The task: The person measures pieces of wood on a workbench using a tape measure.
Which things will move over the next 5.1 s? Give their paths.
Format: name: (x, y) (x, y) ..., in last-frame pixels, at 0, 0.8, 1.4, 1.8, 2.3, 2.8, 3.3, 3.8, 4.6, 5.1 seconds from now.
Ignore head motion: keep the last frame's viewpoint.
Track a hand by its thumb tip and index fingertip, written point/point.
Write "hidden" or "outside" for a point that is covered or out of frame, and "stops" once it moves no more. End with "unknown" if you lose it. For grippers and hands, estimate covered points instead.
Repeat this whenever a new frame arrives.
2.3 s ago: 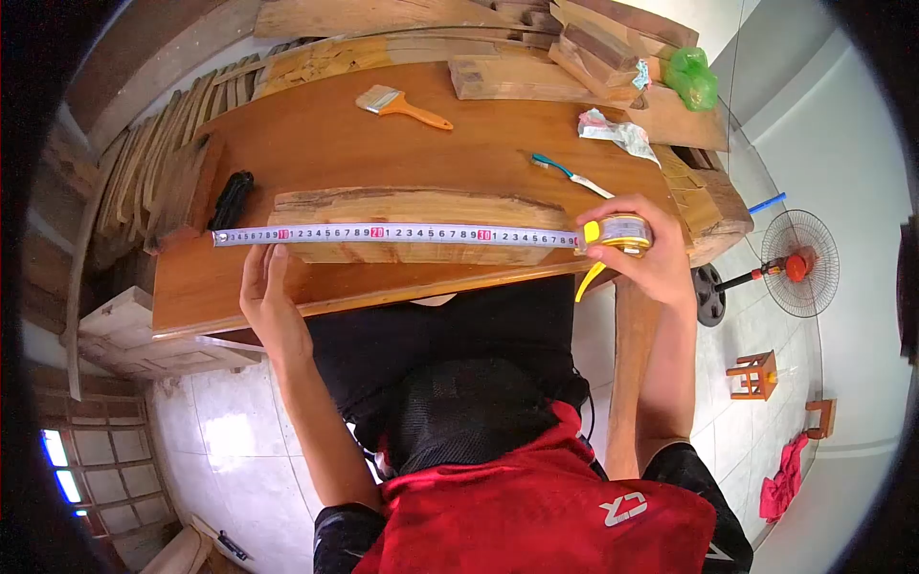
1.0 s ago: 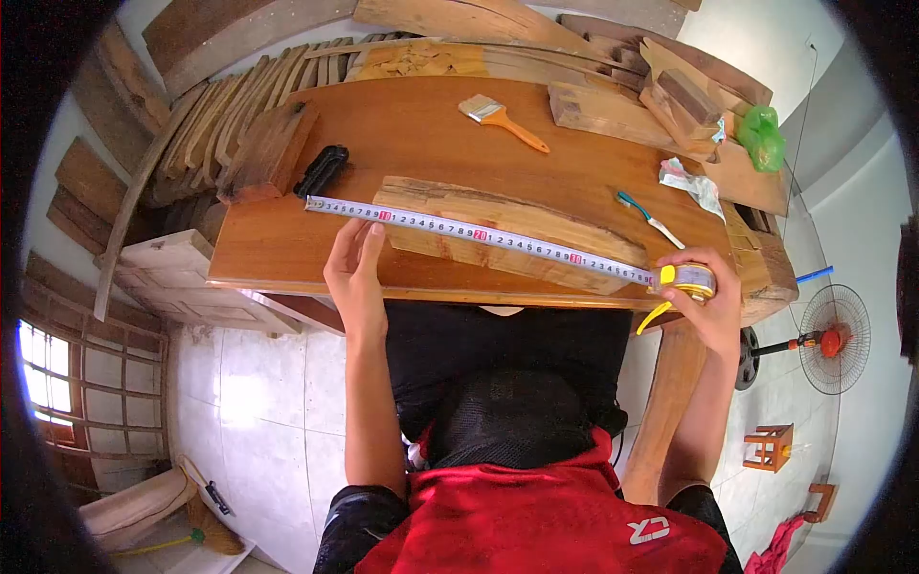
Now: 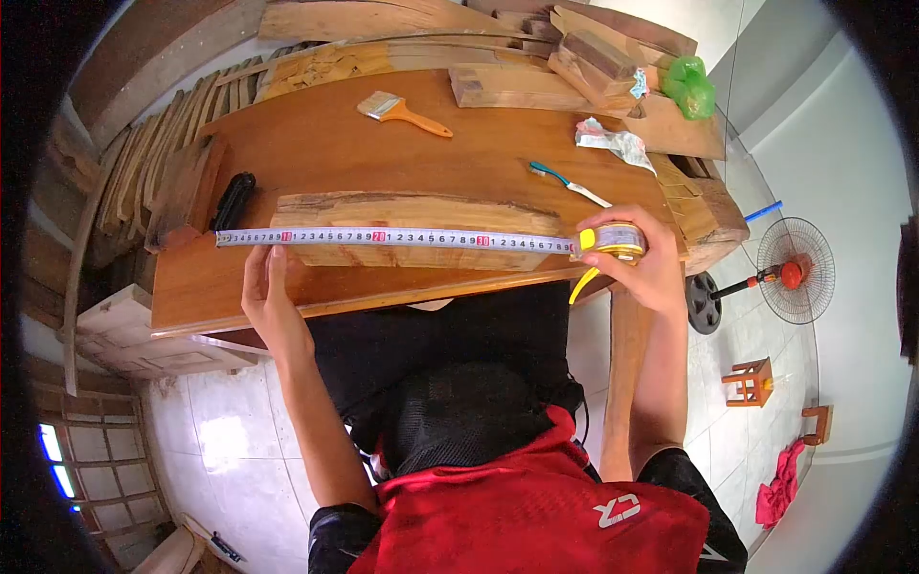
left hand: (273, 249)/(274, 236) (271, 251)/(273, 238) (272, 252)/(272, 237) (275, 246)/(277, 235) (270, 241)/(273, 230) (269, 246)/(275, 236) (272, 249)/(276, 238) (273, 248)/(277, 236) (266, 245)/(274, 237) (262, 221)/(274, 215)
right hand: (584, 258)/(594, 223) (582, 257)/(593, 219) (582, 257)/(592, 222) (582, 254)/(592, 220) (581, 256)/(591, 221) (581, 257)/(591, 222) (582, 259)/(591, 222) (581, 258)/(590, 220) (587, 265)/(599, 218) (586, 247)/(596, 203)

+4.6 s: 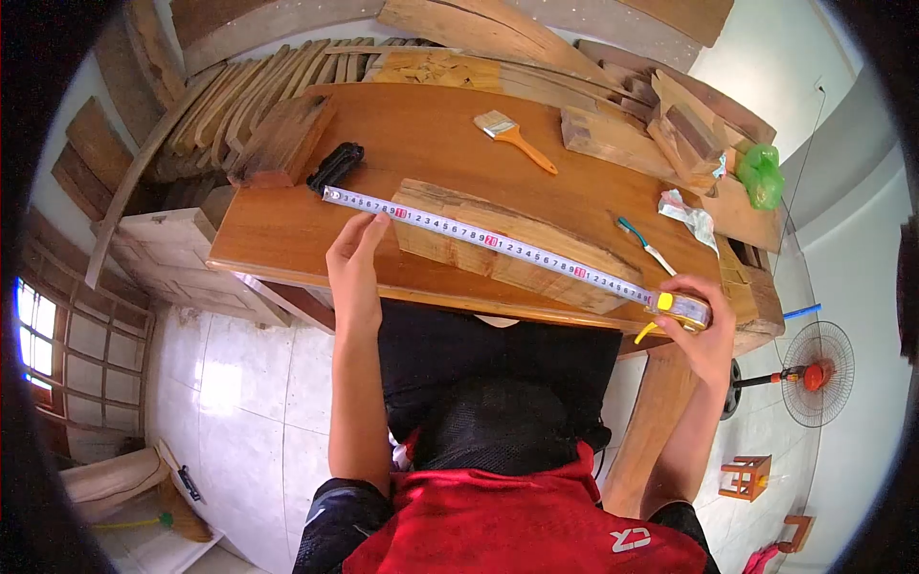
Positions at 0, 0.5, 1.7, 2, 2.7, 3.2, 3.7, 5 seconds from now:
yellow tape measure: (682, 307) (684, 297) (679, 299) (681, 296) (679, 288) (675, 294) (683, 296) (678, 308)
left hand: (380, 217)/(386, 212) (384, 194)/(395, 193) (375, 182)/(396, 175) (371, 183)/(390, 177) (376, 190)/(392, 187) (378, 188)/(398, 187) (373, 194)/(388, 188) (378, 190)/(395, 186)
right hand: (657, 320)/(676, 282) (659, 304)/(677, 268) (659, 306)/(677, 274) (659, 303)/(679, 273) (661, 295)/(676, 272) (661, 299)/(677, 275) (659, 301)/(678, 277) (654, 310)/(678, 290)

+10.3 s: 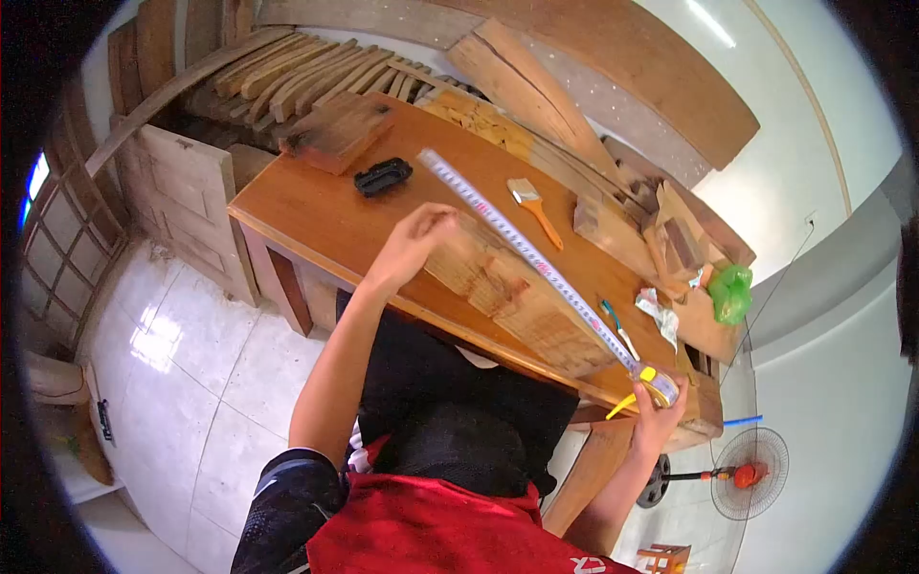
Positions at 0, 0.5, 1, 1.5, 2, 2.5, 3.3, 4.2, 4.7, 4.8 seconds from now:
yellow tape measure: (658, 385) (687, 403) (748, 372) (746, 255) (734, 267) (731, 272) (729, 279) (736, 350) (736, 371) (733, 373)
thick wooden plank: (517, 298) (559, 243) (609, 260) (601, 263) (603, 266) (610, 264) (606, 265) (665, 284) (684, 292) (684, 289)
left hand: (455, 225)/(452, 213) (561, 210)/(553, 121) (638, 217)/(636, 158) (615, 211)/(607, 157) (621, 205)/(612, 155) (630, 202)/(613, 156) (625, 223)/(616, 157) (659, 329)/(688, 217) (661, 352)/(701, 236) (666, 351)/(699, 236)
right hand: (635, 384)/(660, 375) (677, 395)/(692, 390) (730, 367)/(752, 354) (714, 262)/(737, 237) (703, 270)/(732, 242) (700, 269)/(732, 244) (700, 280)/(732, 254) (706, 349)/(743, 322) (705, 371)/(742, 344) (706, 373)/(742, 344)

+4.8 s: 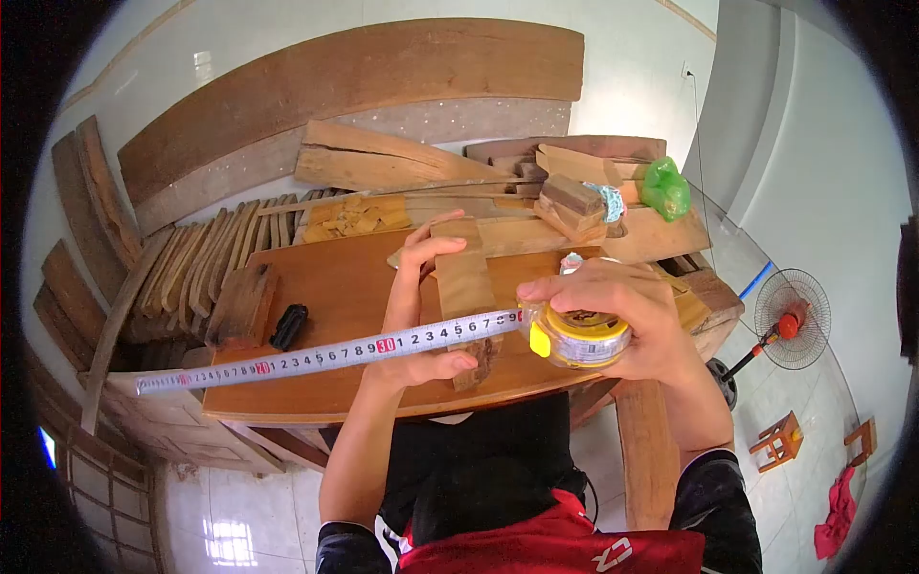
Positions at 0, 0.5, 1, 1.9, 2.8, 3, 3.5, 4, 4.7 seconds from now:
yellow tape measure: (579, 334) (572, 358) (571, 359) (563, 365) (575, 388) (597, 342) (607, 285) (637, 298) (634, 305)
thick wooden plank: (465, 301) (455, 307) (459, 307) (462, 309) (488, 323) (465, 320) (474, 319) (492, 325) (500, 331)
left hand: (479, 366)/(459, 240) (466, 369)/(453, 250) (470, 372)/(457, 251) (478, 382)/(459, 256) (501, 438)/(500, 280) (478, 405)/(481, 275) (467, 334)/(448, 260) (474, 346)/(472, 266) (482, 354)/(487, 277)
right hand: (552, 350)/(556, 307) (545, 372)/(549, 329) (544, 373)/(549, 330) (540, 377)/(531, 330) (548, 407)/(551, 359) (564, 360)/(572, 314) (566, 308)/(592, 249) (605, 311)/(619, 267) (603, 321)/(615, 278)

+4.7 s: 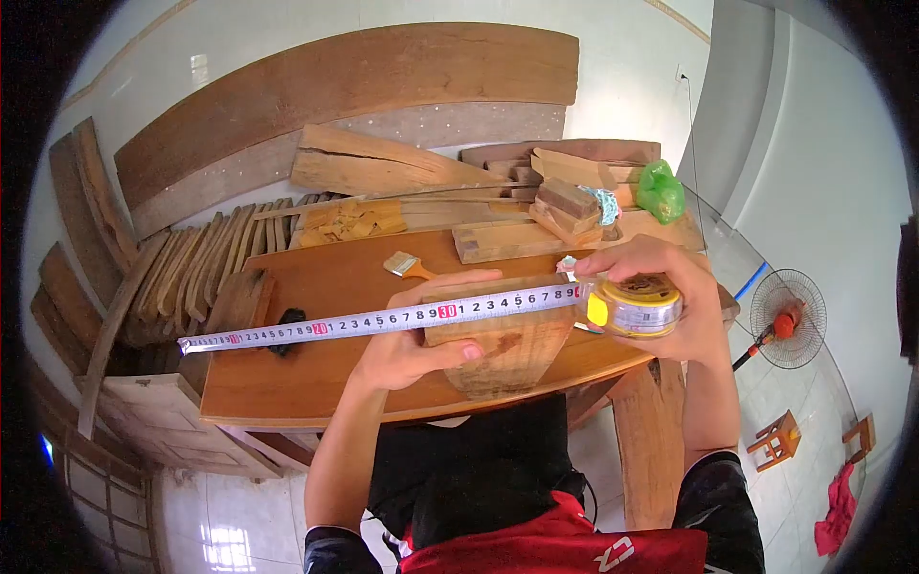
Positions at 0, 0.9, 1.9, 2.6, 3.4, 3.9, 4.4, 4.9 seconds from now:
yellow tape measure: (632, 306) (644, 312) (650, 314) (656, 324) (662, 341) (659, 330) stops
left hand: (482, 356)/(486, 280) (492, 369)/(493, 286) (492, 368)/(492, 291) (494, 372)/(502, 294) (492, 367)/(496, 292) (490, 378)/(498, 297) (490, 382)/(497, 299) (484, 372)/(488, 293)
right hand: (601, 322)/(613, 279) (603, 336)/(628, 286) (614, 322)/(637, 286) (618, 334)/(641, 299) (629, 358)/(648, 322) (620, 344)/(647, 304) stops

